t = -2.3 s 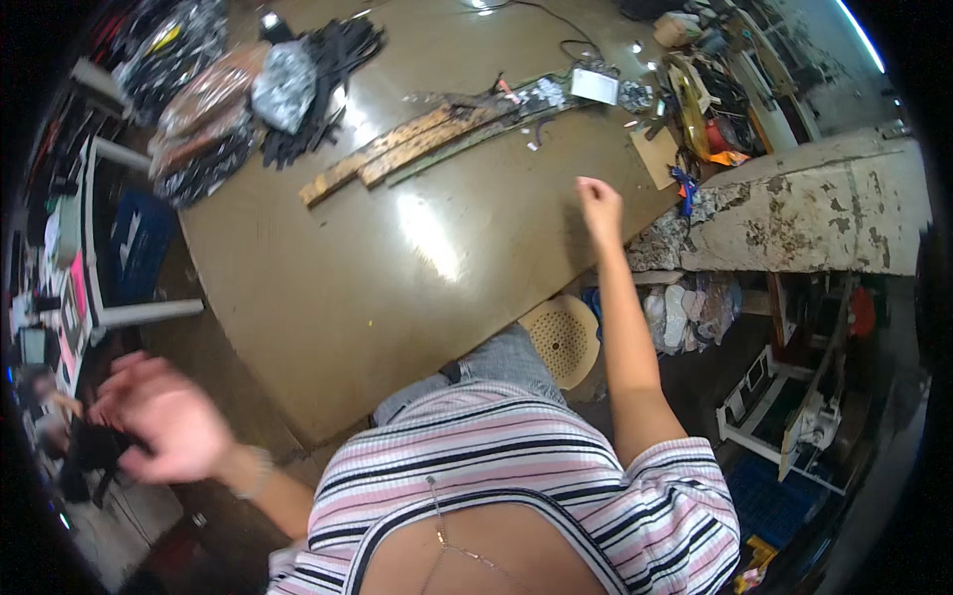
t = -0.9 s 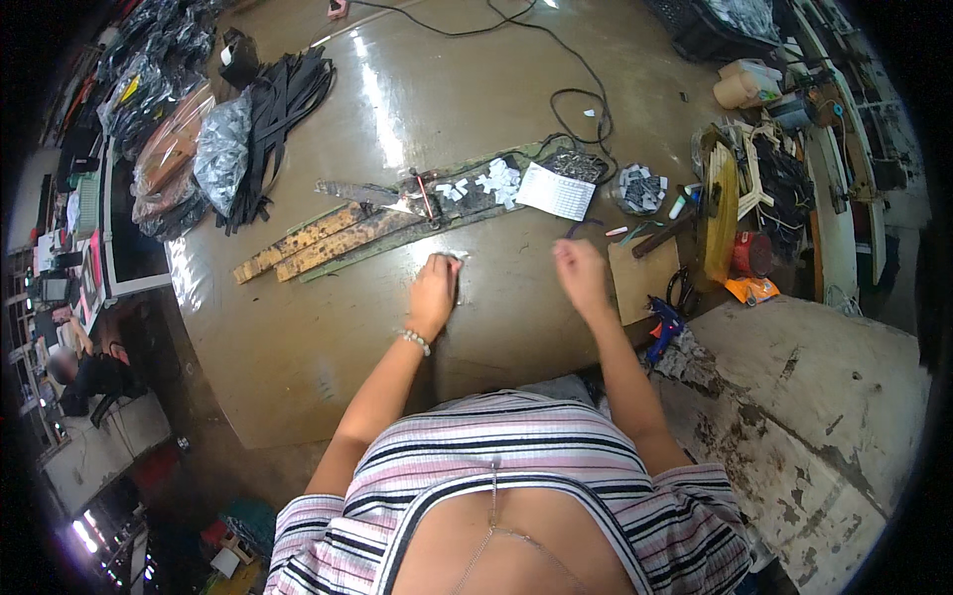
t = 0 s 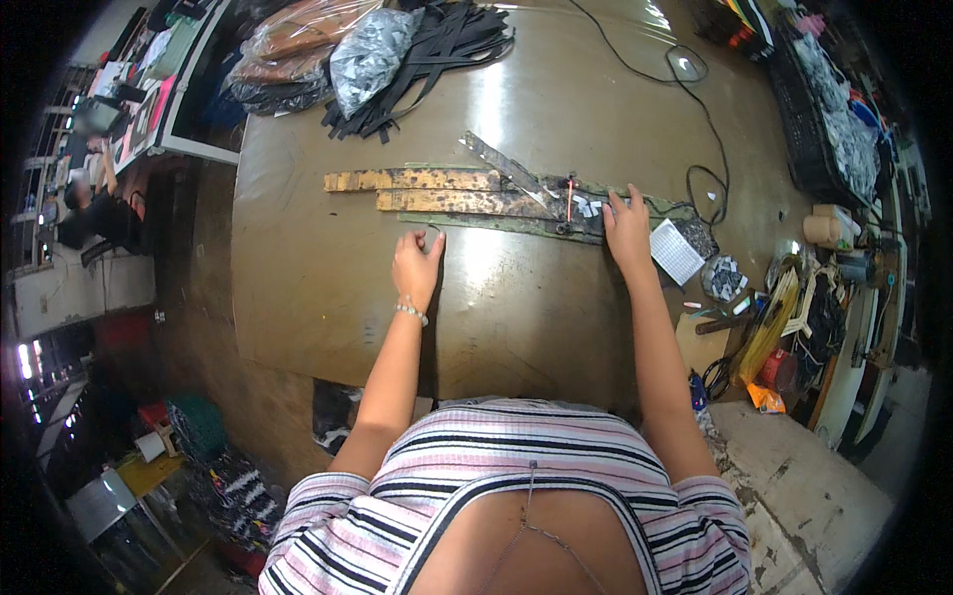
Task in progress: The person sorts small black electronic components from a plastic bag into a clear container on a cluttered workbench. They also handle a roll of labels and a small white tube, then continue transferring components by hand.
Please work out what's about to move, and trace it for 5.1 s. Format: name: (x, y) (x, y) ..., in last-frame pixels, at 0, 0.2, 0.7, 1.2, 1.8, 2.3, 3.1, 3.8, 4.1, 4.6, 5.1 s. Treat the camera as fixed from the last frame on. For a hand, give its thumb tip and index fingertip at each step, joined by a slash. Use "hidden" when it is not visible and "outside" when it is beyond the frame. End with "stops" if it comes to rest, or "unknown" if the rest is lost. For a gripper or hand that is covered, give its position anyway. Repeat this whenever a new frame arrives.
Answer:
clear plastic bag of black and white labels: (369, 57) (369, 57) (369, 57) (369, 57) (369, 57) (384, 52) (428, 327) (446, 325) (453, 333) (493, 324) (493, 324)
yellow plastic packet: (768, 327) (768, 327) (768, 327) (768, 327) (768, 327) (768, 327) (768, 327) (768, 327) (768, 327) (780, 312) (862, 320)
left hand: (436, 236)/(423, 239) (425, 232)/(416, 241) (327, 397)/(332, 403) (331, 431)/(339, 434) (262, 241)/(264, 233) (370, 36)/(364, 28) (438, 375)/(438, 376) (427, 357)/(406, 328) (422, 342)/(421, 320) (525, 344)/(546, 348) (572, 342)/(587, 343)
right hand: (609, 204)/(614, 192) (603, 253)/(607, 235) (405, 281)/(413, 248) (331, 237)/(332, 204) (347, 390)/(342, 383) (582, 470)/(562, 461) (530, 406)/(534, 398) (504, 400)/(510, 398) (563, 410)/(555, 407) (755, 351)/(761, 345) (851, 342)/(853, 340)

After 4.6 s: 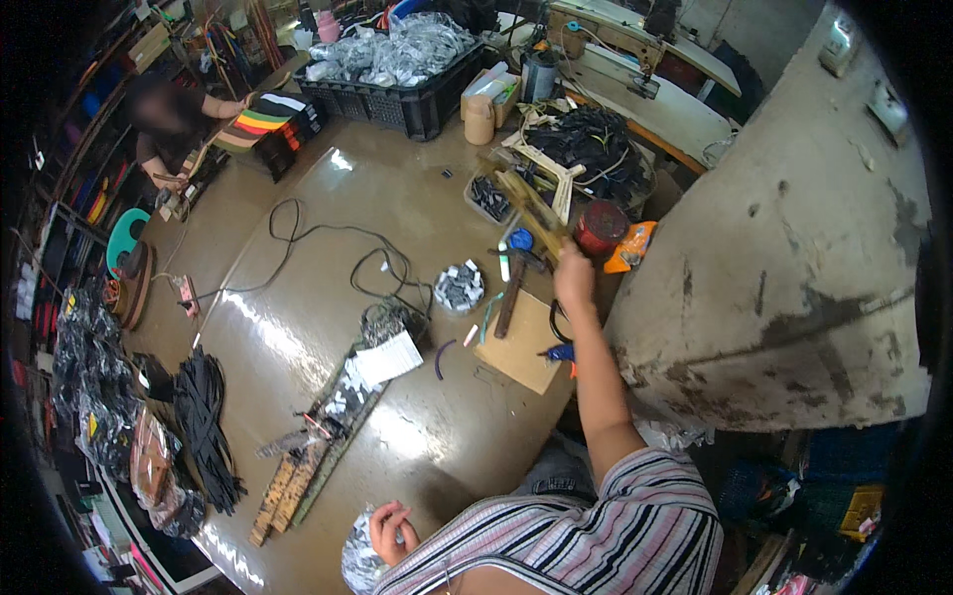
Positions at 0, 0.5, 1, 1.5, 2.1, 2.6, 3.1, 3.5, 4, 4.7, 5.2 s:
yellow plastic packet: (533, 213) (560, 101) (343, 152) (354, 163) stops
left hand: (398, 521)/(405, 512) (422, 485)/(426, 476) (434, 501)/(436, 491) (440, 496)/(440, 487) (461, 467)/(466, 463) (454, 465)/(459, 461) (489, 349)/(501, 336) (568, 127)/(591, 129) (578, 141)/(595, 145) (498, 352)/(503, 342) (449, 246)/(430, 226)
right hand: (565, 257)/(564, 245) (580, 124)/(583, 117) (356, 144)/(361, 145) (442, 171)/(439, 169) (541, 189)/(538, 172) (538, 188)/(536, 181) (497, 187)/(492, 178) (537, 185)/(539, 184) (521, 158)/(517, 154) (509, 139)/(512, 136) (553, 203)/(571, 204)

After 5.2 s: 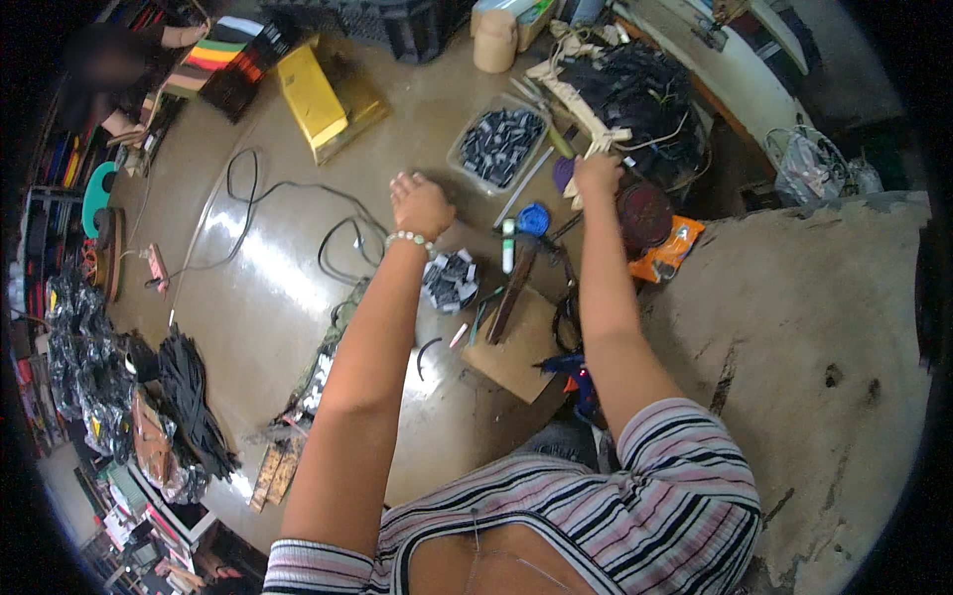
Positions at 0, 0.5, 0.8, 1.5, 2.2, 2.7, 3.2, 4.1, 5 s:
bundle of cream straps: (588, 126) (635, 97) (586, 42) (615, 35) (588, 44) stops
round red tin: (643, 217) (643, 217) (643, 217) (638, 216) (632, 215) (428, 63) (447, 58) (467, 44) (467, 44)
beige cylindrical spool: (494, 42) (494, 42) (494, 42) (494, 42) (494, 42) (494, 42) (494, 42) (518, 54) (517, 48)
left hand: (442, 209)/(419, 179) (442, 216)/(431, 199) (442, 211)/(432, 202) (441, 213)/(433, 205) (445, 239)/(430, 203) (449, 241)/(429, 202) (445, 242)/(424, 206) stops
right hand: (580, 160)/(602, 163) (616, 125)/(616, 128) (580, 39)/(581, 59) (615, 36)/(621, 49) (624, 221)/(650, 176) (412, 90)/(425, 37) (453, 82)/(446, 40) (526, 60)/(540, 34) (530, 144)/(551, 130)

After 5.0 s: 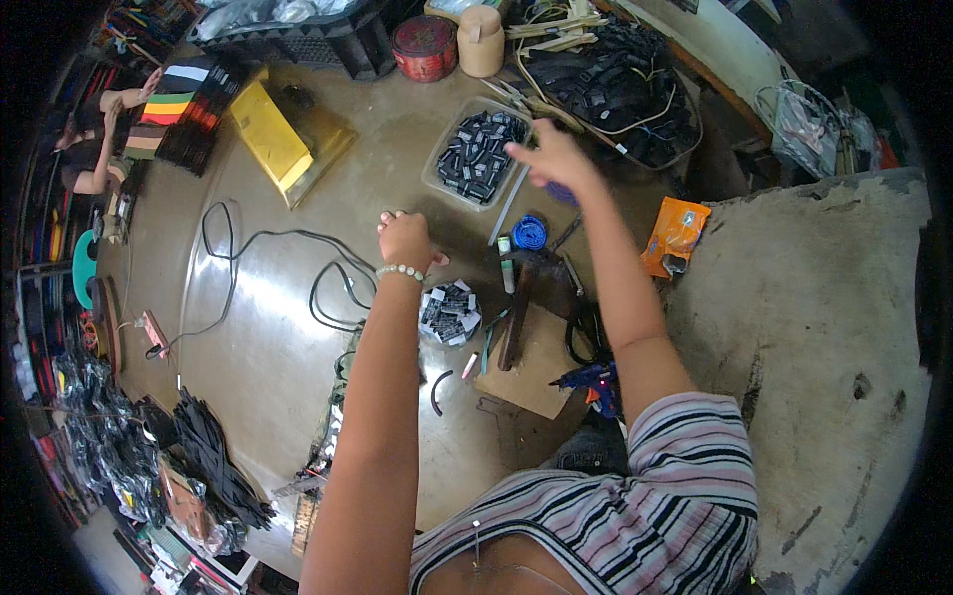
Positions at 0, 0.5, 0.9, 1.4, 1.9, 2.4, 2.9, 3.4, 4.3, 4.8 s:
clear rectangular tub of black pieces: (478, 153) (440, 153) stops
small white tube with green strap: (506, 265) (506, 265) (506, 267) (508, 200) (545, 131) (522, 99) (522, 99) (520, 145) (514, 230) (435, 534)
translucent glue stick: (508, 205) (508, 205) (508, 205) (520, 182) (532, 89) (509, 88) (509, 88) hidden hidden hidden
left hand: (438, 263)/(410, 233) (440, 263)/(410, 232) (441, 266)/(404, 223) (441, 265)/(409, 231) (440, 265)/(409, 230) (440, 264)/(414, 231) (441, 267)/(402, 214) (284, 445)/(244, 408) (468, 524)/(464, 509) (442, 537)/(423, 532)
right hand: (513, 147)/(532, 127) (503, 199)/(511, 172) (501, 238)/(517, 224) (506, 181)/(523, 188) (526, 117)/(541, 106) (556, 182)/(591, 162) (543, 125)/(557, 104) (499, 152)/(498, 137) (528, 229)/(521, 216) (441, 524)/(430, 513)

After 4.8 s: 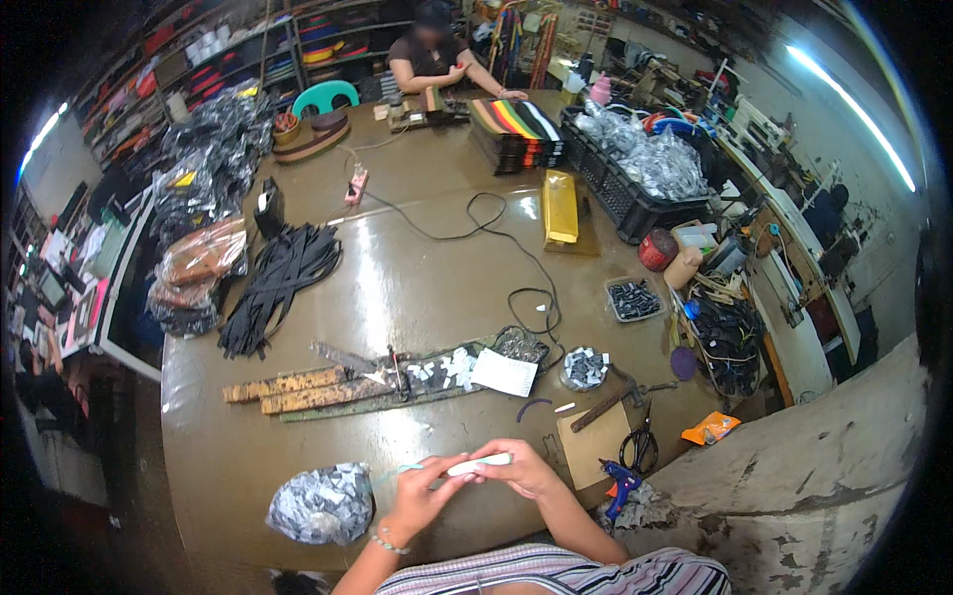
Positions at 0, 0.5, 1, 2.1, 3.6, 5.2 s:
small white tube with green strap: (479, 464) (444, 500) (384, 498) outside outside hidden
left hand: (468, 479)/(465, 458) (418, 491)/(420, 512) (407, 576)/(413, 585) (393, 542)/(387, 550) (353, 522)/(350, 502) (483, 578)/(494, 570)
right hand: (479, 468)/(470, 459) (434, 510)/(428, 500) (404, 513)/(385, 498) outside outside (445, 532)/(432, 524)

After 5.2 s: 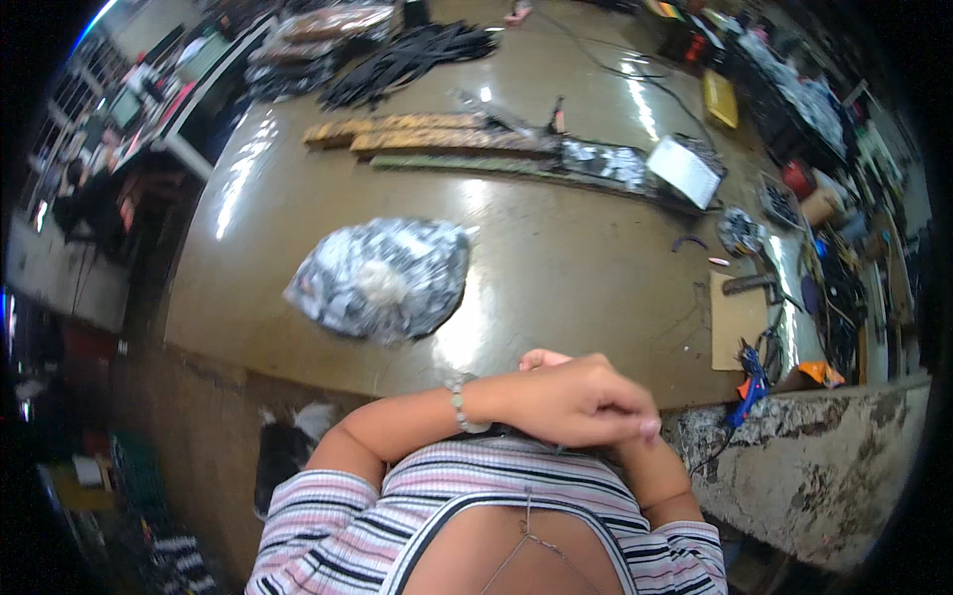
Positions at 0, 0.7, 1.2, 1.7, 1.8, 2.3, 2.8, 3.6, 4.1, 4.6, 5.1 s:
clear plastic bag of black and white labels: (383, 278) (395, 270) (391, 276) (386, 294) (373, 295) (362, 293) (369, 297) (379, 281) (393, 284) (395, 292) (393, 293)
round clear container of labels: (740, 232) (740, 232) (735, 230) (661, 285) (624, 286) (614, 290) stops
left hand: (634, 433)/(647, 424) (371, 312)/(367, 290) (344, 302)/(333, 272) (315, 309)/(314, 275) (269, 281)/(270, 248) (383, 349)/(366, 352) (370, 288)/(360, 258) (197, 262)/(237, 244) (339, 296)/(342, 276) (345, 303)/(351, 281) (330, 317)/(324, 296)
right hand: (569, 353)/(550, 337) (640, 258)/(640, 239) (752, 242)/(753, 248) (696, 289)/(694, 279) (663, 291)/(664, 281) (406, 316)/(385, 293) (414, 298)/(405, 282) (475, 238)/(475, 197) (511, 258)/(494, 239) (473, 281)/(459, 278) (518, 248)/(506, 230)

